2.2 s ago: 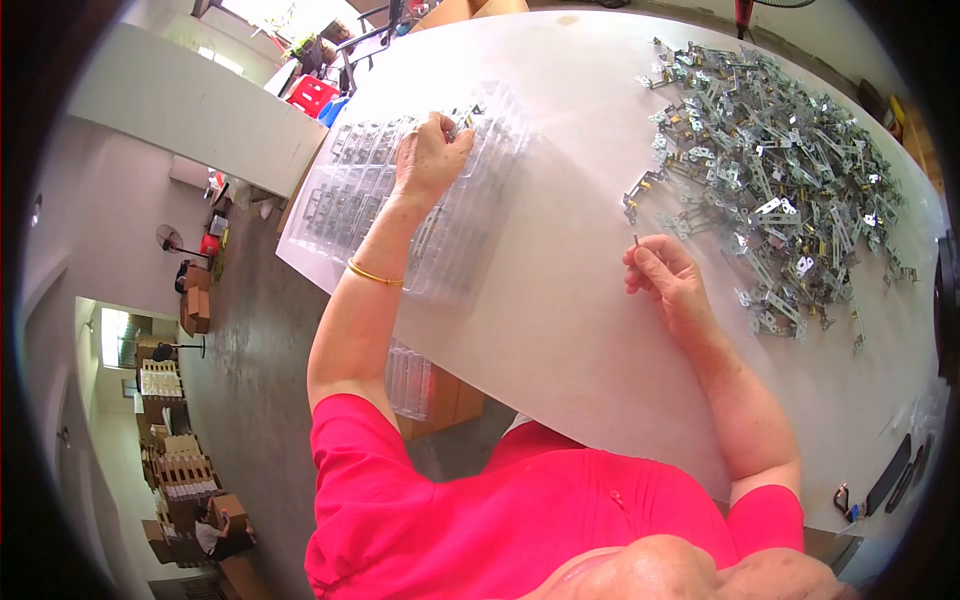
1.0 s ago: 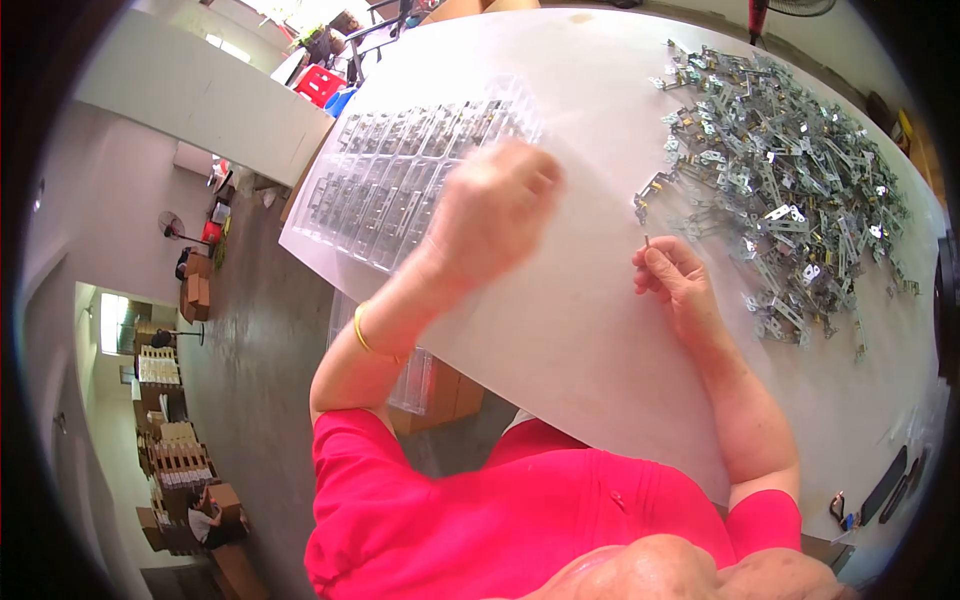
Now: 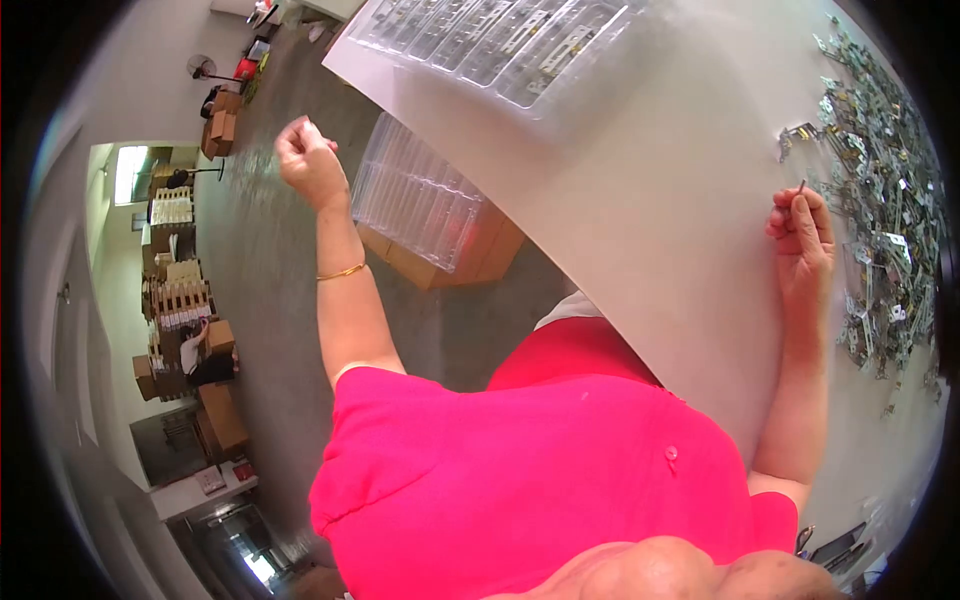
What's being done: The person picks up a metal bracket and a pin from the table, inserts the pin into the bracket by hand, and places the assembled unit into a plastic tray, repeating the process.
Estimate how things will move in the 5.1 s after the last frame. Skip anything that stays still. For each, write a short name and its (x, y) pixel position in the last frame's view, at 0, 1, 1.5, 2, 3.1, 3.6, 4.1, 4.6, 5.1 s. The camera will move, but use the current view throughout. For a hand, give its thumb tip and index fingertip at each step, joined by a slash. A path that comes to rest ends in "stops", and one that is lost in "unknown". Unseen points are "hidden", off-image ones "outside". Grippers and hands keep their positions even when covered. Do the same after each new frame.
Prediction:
clear plastic tray: (417, 195) (415, 193) (328, 205) (271, 85) outside outside outside (500, 1) outside
left hand: (309, 124)/(310, 120) (408, 209)/(409, 206) (324, 227)/(324, 221) (272, 115)/(271, 117) outside outside outside (335, 14)/(348, 38) (428, 50)/(450, 35)

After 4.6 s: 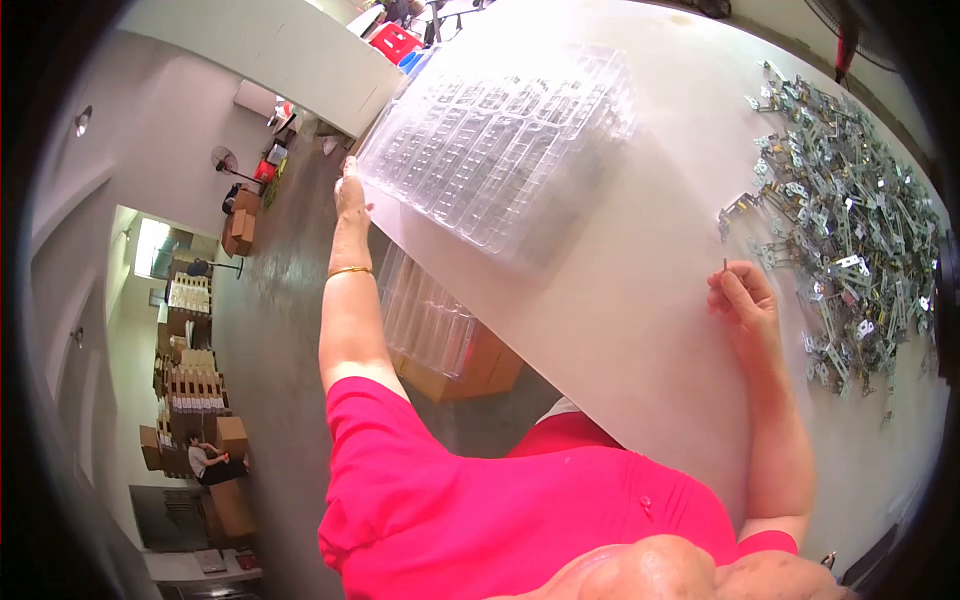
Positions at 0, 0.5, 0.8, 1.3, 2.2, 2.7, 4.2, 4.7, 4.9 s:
thin metal pin: (725, 265) (726, 266) (725, 264) (724, 264) (691, 287) (673, 298) (715, 276) (751, 257) (753, 253)
clear plastic tray: (477, 147) (504, 122) stops
left hand: (349, 154)/(360, 174) (425, 193)/(441, 178) (449, 185)/(468, 172) (457, 169)/(474, 161) (441, 179)/(455, 171) (436, 169)/(446, 162) (648, 265)/(652, 255) (745, 202)/(730, 194) (740, 208)/(725, 202)
right hand: (728, 275)/(720, 276) (731, 274)/(723, 274) (730, 274)/(720, 279) (730, 273)/(719, 279) (700, 300)/(703, 293) (686, 306)/(687, 301) (712, 293)/(718, 287) (749, 271)/(741, 267) (748, 270)/(742, 264)

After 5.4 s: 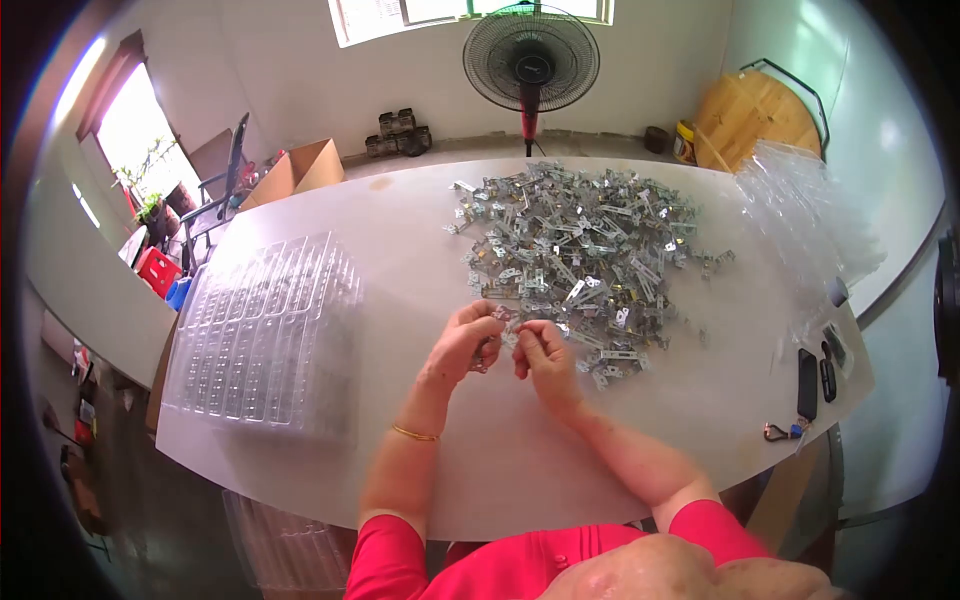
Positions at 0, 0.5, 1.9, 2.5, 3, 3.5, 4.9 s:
thin metal pin: (514, 330) (519, 324) hidden hidden hidden (515, 365) (513, 370)
metal bracket: (497, 322) (499, 317) (851, 535) hidden hidden (458, 350) (493, 380)
left hand: (501, 322)/(503, 321) (520, 318)/(514, 317) (839, 553)/(838, 537) (850, 559)/(847, 558) (838, 503)/(838, 477) (468, 339)/(469, 350) (492, 368)/(500, 366)
right hand: (521, 334)/(515, 335) (527, 331)/(520, 330) (448, 419)/(449, 445) (412, 453)/(425, 477) (438, 417)/(458, 443) (531, 362)/(524, 359) (523, 382)/(522, 381)

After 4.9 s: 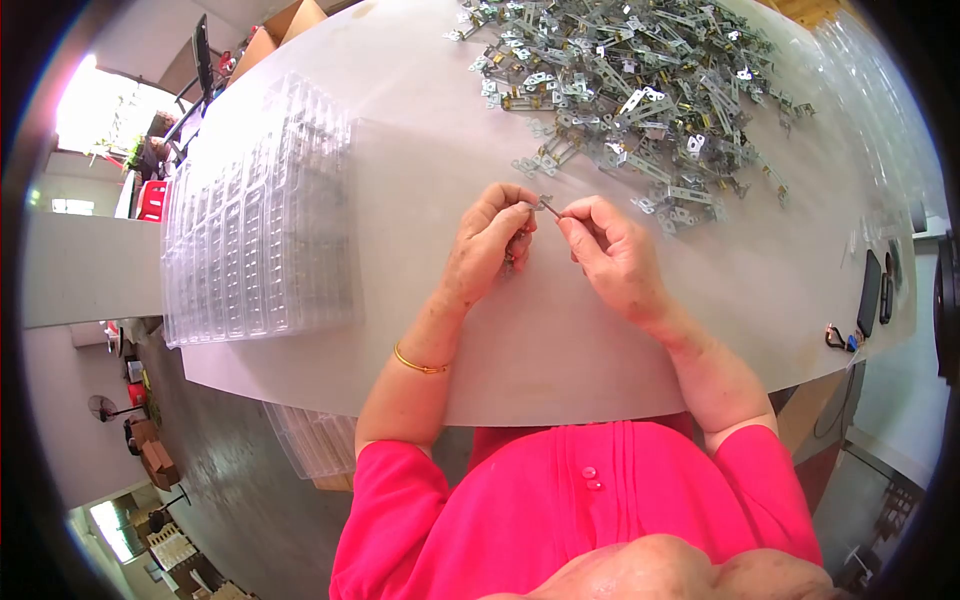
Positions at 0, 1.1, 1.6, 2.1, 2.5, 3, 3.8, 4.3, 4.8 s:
thin metal pin: (552, 210) (568, 222) (577, 200) (557, 209) (556, 211) (556, 218) (551, 234) (592, 183) (563, 204)
metal bracket: (525, 222) (542, 227) (521, 210) (526, 215) (533, 216) (550, 238) (528, 246) (549, 204) (518, 226)
left hand: (522, 207)/(534, 202) (554, 231)/(556, 220) (515, 200)/(526, 198) (517, 200)/(528, 197) (528, 217)/(529, 204) (540, 234)/(532, 216) (537, 219)/(534, 217) (528, 214)/(546, 179) (522, 209)/(539, 226)
right hand: (566, 227)/(565, 226) (568, 228)/(573, 222) (581, 210)/(582, 210) (569, 223)/(570, 225) (567, 221)/(563, 219) (571, 225)/(554, 230) (563, 244)/(563, 244) (604, 190)/(588, 198) (575, 217)/(570, 223)

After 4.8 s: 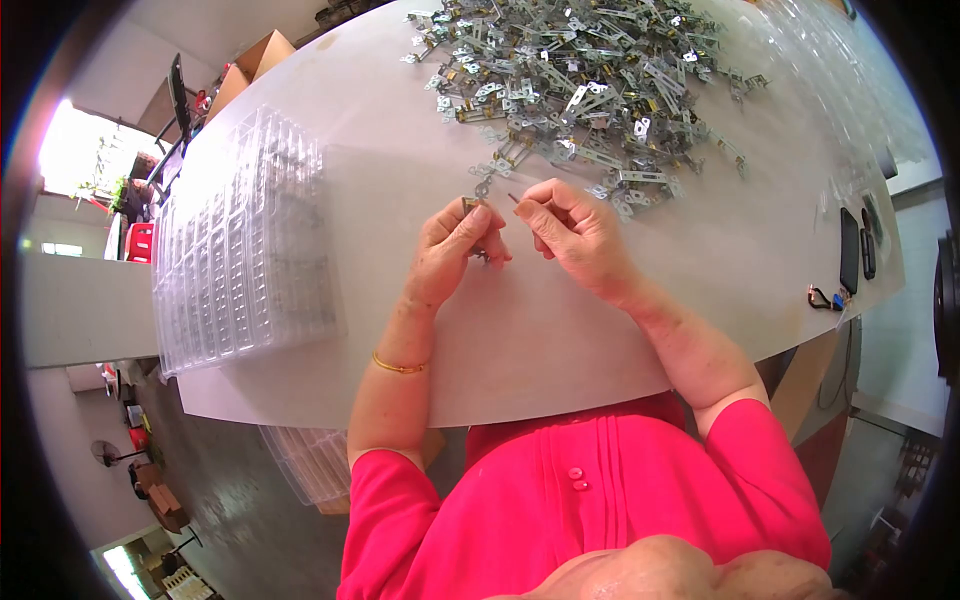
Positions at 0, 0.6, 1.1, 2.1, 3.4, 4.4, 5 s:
metal bracket: (475, 225) (481, 213) (493, 229) (484, 214) (507, 226) (495, 199) (463, 180)
left hand: (478, 208)/(497, 223) (495, 214)/(501, 229) (512, 229)/(492, 240) (477, 209)/(494, 229) (513, 231)/(502, 234) (506, 221)/(496, 200) (469, 197)/(461, 187)

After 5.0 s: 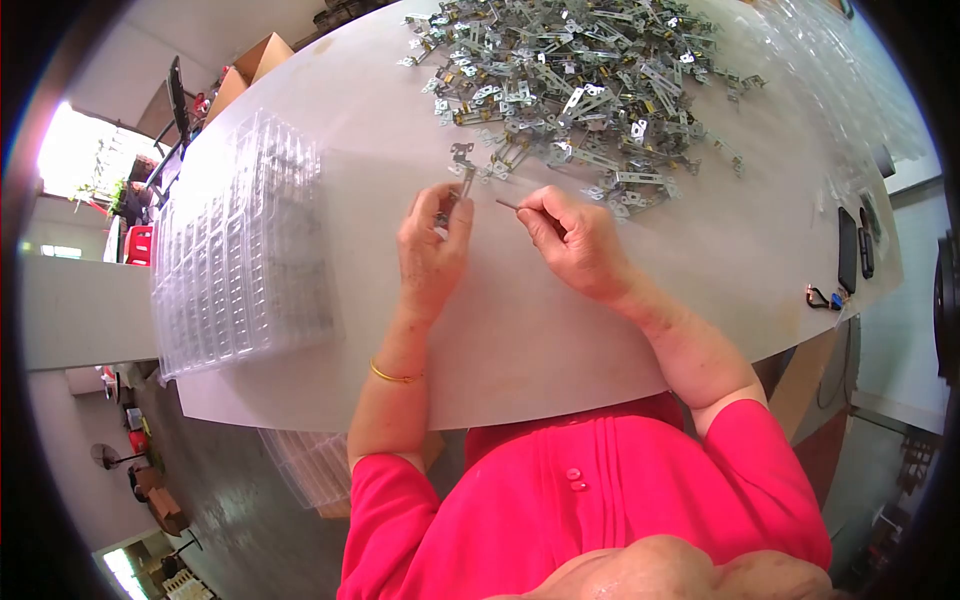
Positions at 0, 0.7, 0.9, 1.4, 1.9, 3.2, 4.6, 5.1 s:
thin metal pin: (507, 204) (500, 219) (499, 218) (502, 221) (509, 215) (513, 217) (490, 337) (490, 331)
metal bracket: (461, 183) (425, 205) (420, 202) (417, 189) hidden (162, 330) hidden hidden
metal bracket: (507, 156) (507, 156) (507, 156) (507, 156) (507, 156) (507, 156) (507, 156) (487, 162)
left hand: (467, 200)/(458, 190) (427, 208)/(415, 201) (427, 201)/(412, 198) (421, 199)/(413, 196) (169, 271)/(171, 268) (161, 329)/(163, 334) (494, 194)/(494, 170) (476, 177)/(472, 157)
right hand: (525, 217)/(531, 215) (516, 230)/(521, 226) (516, 229)/(521, 227) (514, 226)/(518, 227) (520, 221)/(520, 227) (526, 220)/(525, 225) (514, 331)/(518, 326) (513, 329)/(519, 323)

